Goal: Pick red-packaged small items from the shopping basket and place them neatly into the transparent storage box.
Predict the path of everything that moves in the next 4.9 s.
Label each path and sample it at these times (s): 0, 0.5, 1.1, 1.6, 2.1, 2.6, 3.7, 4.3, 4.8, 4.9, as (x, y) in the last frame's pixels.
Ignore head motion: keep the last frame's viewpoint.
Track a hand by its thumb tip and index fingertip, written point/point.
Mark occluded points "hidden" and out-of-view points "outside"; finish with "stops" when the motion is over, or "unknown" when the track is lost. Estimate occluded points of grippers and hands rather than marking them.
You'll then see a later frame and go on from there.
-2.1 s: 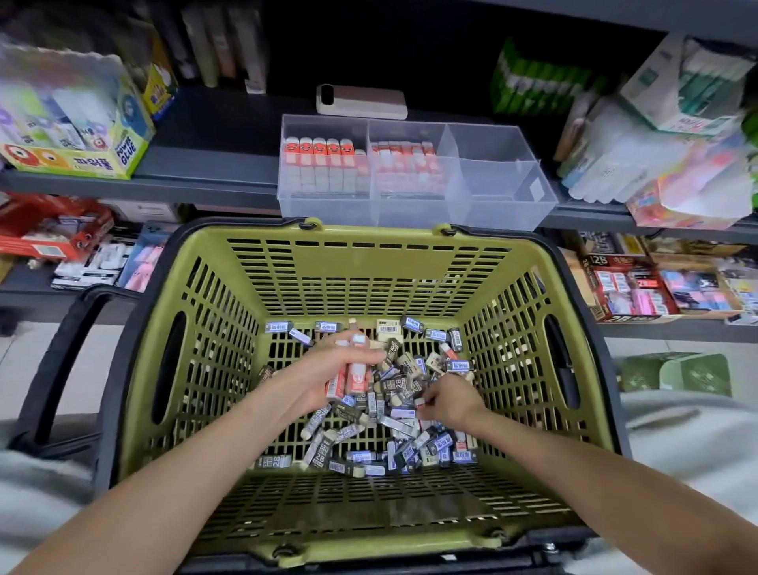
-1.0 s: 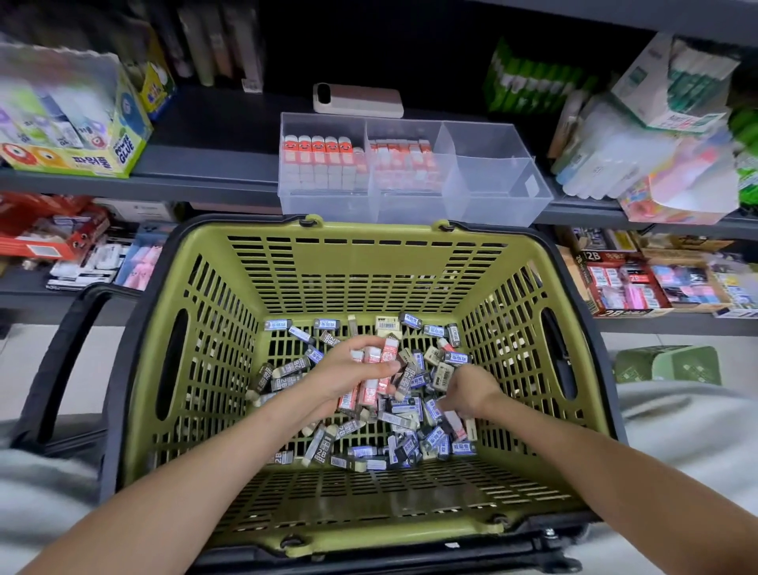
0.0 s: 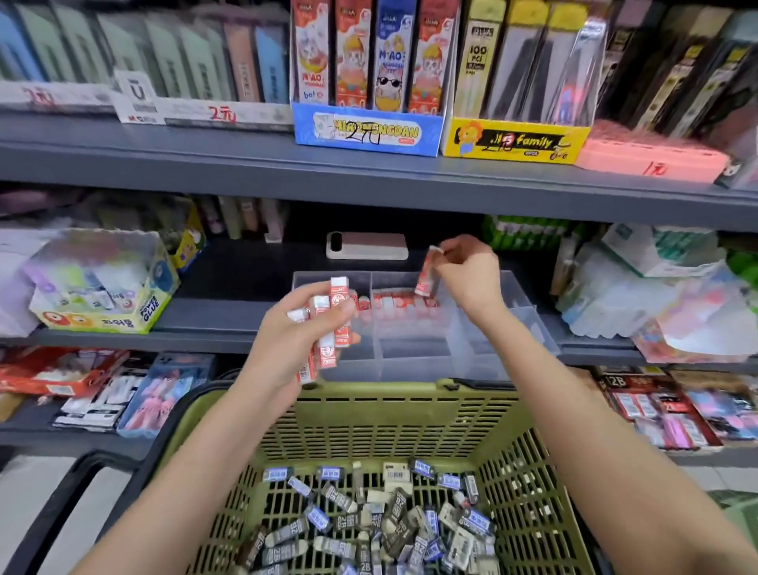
red and white eraser: (428, 272) (428, 285) (429, 299) (431, 298) hidden hidden hidden hidden hidden hidden
red and white eraser: (340, 311) (356, 303) (353, 302) (401, 267) (380, 297) hidden hidden hidden hidden hidden
bunch of red and white erasers: (320, 337) (336, 324) (333, 324) (319, 315) (308, 323) (324, 329) (315, 328) (321, 331) (254, 327) (255, 329)
red and white eraser: hidden hidden hidden hidden hidden hidden (331, 314) (350, 291) (369, 279) (369, 288)
red and white eraser: hidden hidden hidden hidden hidden hidden hidden (334, 313) (270, 307) (270, 308)
left hand: (358, 306)/(353, 285) (369, 296)/(361, 277) (366, 295)/(358, 276) (348, 275)/(338, 285) (303, 263)/(322, 287) (320, 250)/(344, 274) (327, 290)/(329, 277) (335, 282)/(349, 280) (264, 281)/(268, 271) (266, 283)/(270, 274)
right hand: (434, 252)/(437, 251) (438, 272)/(440, 270) (445, 280)/(436, 280) (408, 243)/(412, 255) (373, 276)/(383, 292) (324, 303)/(334, 307) (392, 287)/(405, 302) (354, 290)/(347, 283) (387, 256)/(371, 258) (388, 260)/(371, 266)

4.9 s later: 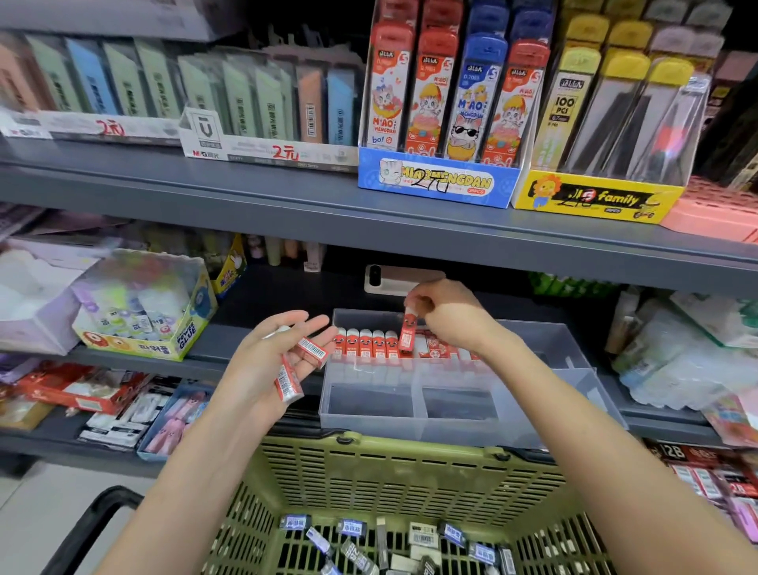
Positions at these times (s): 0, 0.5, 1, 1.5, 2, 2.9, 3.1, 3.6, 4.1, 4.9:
bunch of red and white erasers: (293, 372) (312, 372) (323, 377) (330, 384) (279, 363) hidden hidden hidden hidden hidden
red and white eraser: (310, 351) (332, 353) (343, 354) (352, 353) (342, 341) hidden hidden (338, 330) stops
red and white eraser: hidden hidden hidden hidden hidden (425, 327) (459, 328) (450, 337) hidden hidden
left hand: (308, 324)/(313, 314) (335, 327)/(337, 313) (342, 327)/(347, 316) (348, 325)/(366, 315) (277, 310)/(291, 322) (380, 324)/(387, 302) (380, 351)/(386, 326) (375, 370)/(376, 349) (372, 368)/(372, 350) outside
right hand: (433, 305)/(414, 309) (431, 301)/(415, 314) (400, 318)/(397, 324) (338, 357)/(335, 352) (348, 342)/(352, 335) (420, 331)/(422, 337) (450, 331)/(470, 345) (440, 345)/(465, 342) (425, 340)/(456, 354) outside

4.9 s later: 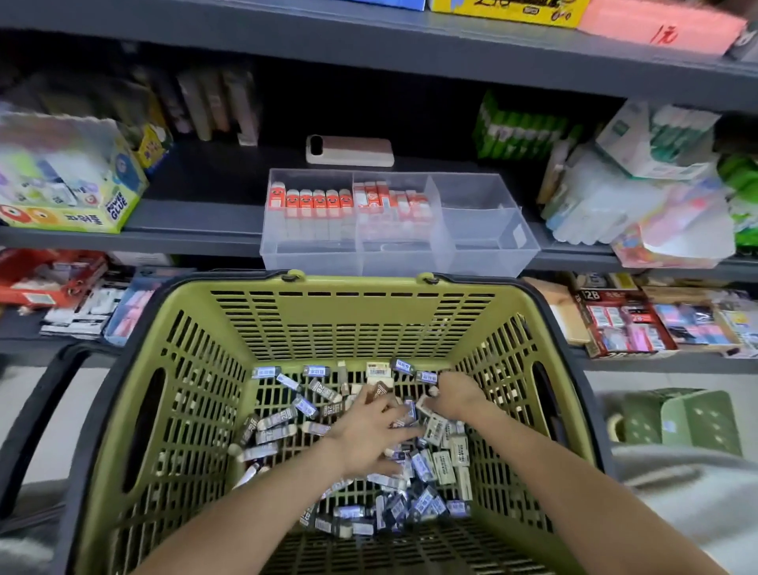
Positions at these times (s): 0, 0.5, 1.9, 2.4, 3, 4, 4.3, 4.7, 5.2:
red and white eraser: hidden hidden (322, 378) (337, 397) (340, 314) (315, 211) (322, 207) (348, 203) (341, 191)
red and white eraser: hidden hidden hidden (378, 467) (380, 318) (400, 191) (395, 196) hidden hidden
red and white eraser: hidden hidden hidden hidden (358, 320) (336, 203) (344, 199) (370, 205) (431, 177)
left hand: (403, 470)/(420, 425) (337, 426)/(334, 387) (337, 378)/(342, 373) (355, 404)/(356, 405) (364, 316)/(377, 309) (337, 193)/(346, 193) (347, 188)/(349, 192) (369, 182)/(374, 201) (361, 168)/(362, 189)
right hand: (425, 397)/(443, 404) (398, 399)/(414, 406) (375, 467)/(371, 445) (370, 455)/(375, 448) (378, 309)/(374, 289) (401, 193)/(405, 189) (408, 181)/(408, 204) (375, 204)/(372, 182) (426, 178)/(434, 193)

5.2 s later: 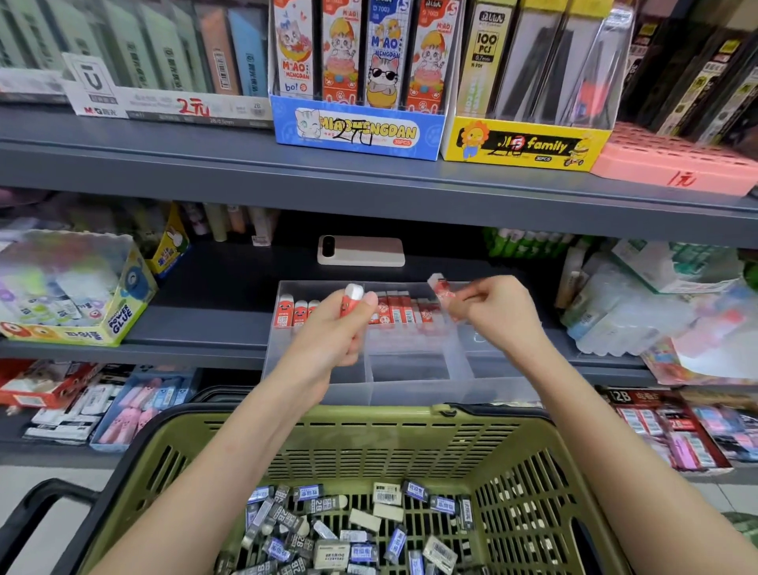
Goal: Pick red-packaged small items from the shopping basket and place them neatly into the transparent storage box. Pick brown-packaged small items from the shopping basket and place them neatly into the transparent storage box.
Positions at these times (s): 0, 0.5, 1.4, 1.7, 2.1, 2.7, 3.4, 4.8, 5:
red and white eraser: (351, 301) (354, 318) (331, 300) (302, 311) stops
red and white eraser: (444, 294) (419, 311) hidden hidden hidden hidden hidden hidden hidden
left hand: (372, 292)/(373, 310) (359, 294)/(370, 298) (289, 321)/(301, 314) (281, 321)/(288, 317) (278, 323)/(282, 314) (289, 547)/(310, 495) (309, 543)/(309, 505) (231, 513)/(219, 520) (227, 512)/(217, 518)
right hand: (440, 296)/(448, 309) (414, 303)/(434, 313) (327, 287)/(331, 278) (308, 297)/(308, 297) (300, 295)/(303, 282) (341, 545)/(345, 510) outside outside/(291, 539) outside/(312, 573)

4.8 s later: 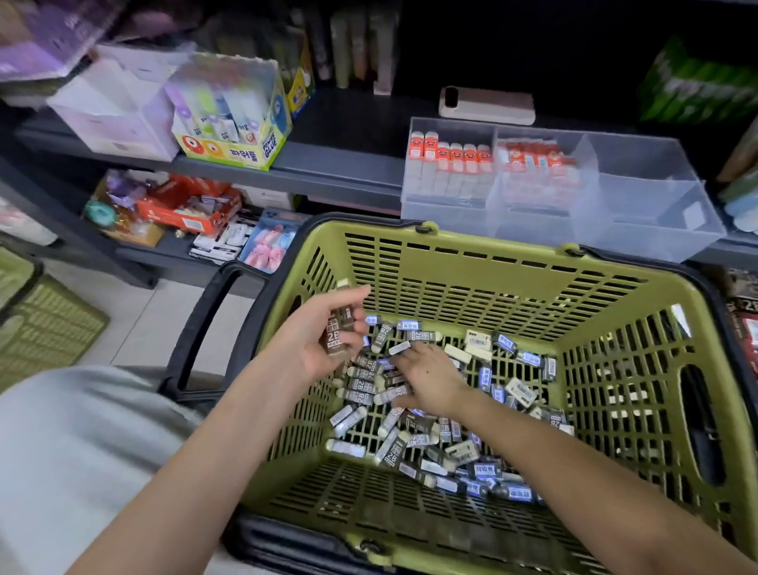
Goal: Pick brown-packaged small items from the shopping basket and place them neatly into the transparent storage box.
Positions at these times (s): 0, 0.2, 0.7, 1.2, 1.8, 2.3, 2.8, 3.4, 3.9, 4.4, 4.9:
bunch of brown erasers: (339, 326) (337, 324) (353, 348) (376, 338) (360, 321) (359, 344) (330, 309) (337, 316) (393, 299) (416, 262) (358, 183)
brown 2B eraser: hidden hidden hidden hidden hidden hidden hidden hidden hidden (446, 267) (384, 176)
left hand: (375, 296)/(363, 304) (372, 294)/(361, 301) (389, 324)/(380, 325) (411, 321)/(399, 324) (393, 314)/(367, 314) (399, 344)/(395, 330) (353, 285)/(360, 287) (363, 293)/(366, 295) (409, 259)/(411, 261) (449, 253)/(431, 232) (376, 163)/(371, 151)
right hand: (391, 400)/(392, 358) (392, 409)/(408, 383) (394, 393)/(412, 395) (386, 352)/(372, 331) (417, 340)/(418, 329) (384, 352)/(376, 318) (355, 402)/(360, 364) (380, 400)/(391, 369) (412, 273)/(446, 249) (440, 247)/(442, 234) (420, 199)/(427, 189)

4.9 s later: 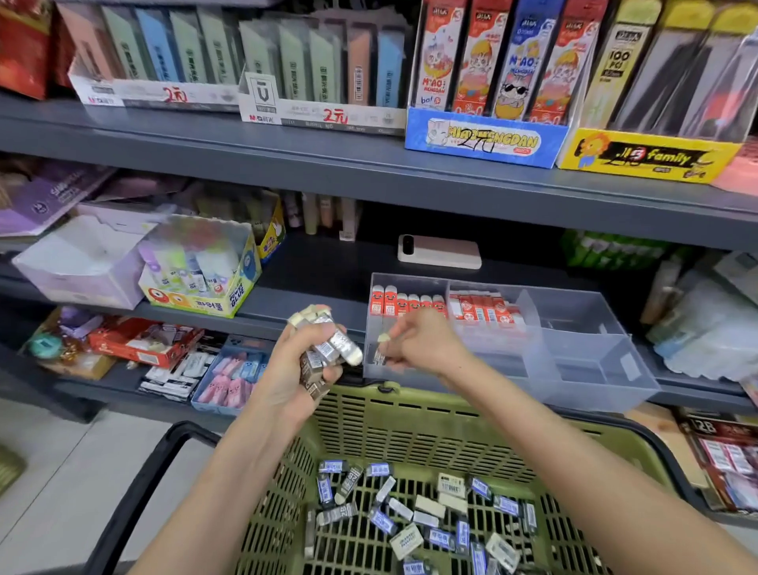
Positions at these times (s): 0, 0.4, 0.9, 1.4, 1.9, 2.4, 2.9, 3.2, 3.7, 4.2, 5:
bunch of brown erasers: (320, 350) (321, 336) (323, 336) (322, 335) (323, 335) (325, 339) (334, 338) (334, 336) (332, 337) (333, 343) (327, 344)
brown 2B eraser: (345, 347) (342, 329) (347, 328) (400, 355) (385, 357) stops
brown 2B eraser: hidden hidden hidden hidden hidden (340, 334) (380, 318) (411, 351) (398, 357) stops
brown 2B eraser: hidden hidden hidden hidden hidden hidden (352, 332) (350, 329) (348, 328) (351, 337) (413, 357)
left hand: (338, 334)/(333, 316) (333, 314)/(334, 305) (344, 313)/(338, 306) (337, 311)/(339, 305) (338, 312)/(339, 304) (345, 307)/(343, 304) (343, 306)/(351, 307) (341, 302)/(349, 306) (331, 297)/(348, 308) (344, 306)/(356, 314) (341, 304)/(350, 312)
right hand: (382, 351)/(388, 344) (380, 355)/(383, 355) (335, 348)/(341, 335) (398, 358)/(396, 341) (401, 348)/(399, 365) (326, 345)/(339, 332) (377, 316)/(379, 298) (411, 336)/(405, 339) (399, 348)/(406, 363) (344, 330)/(345, 317) (427, 345)/(429, 363)

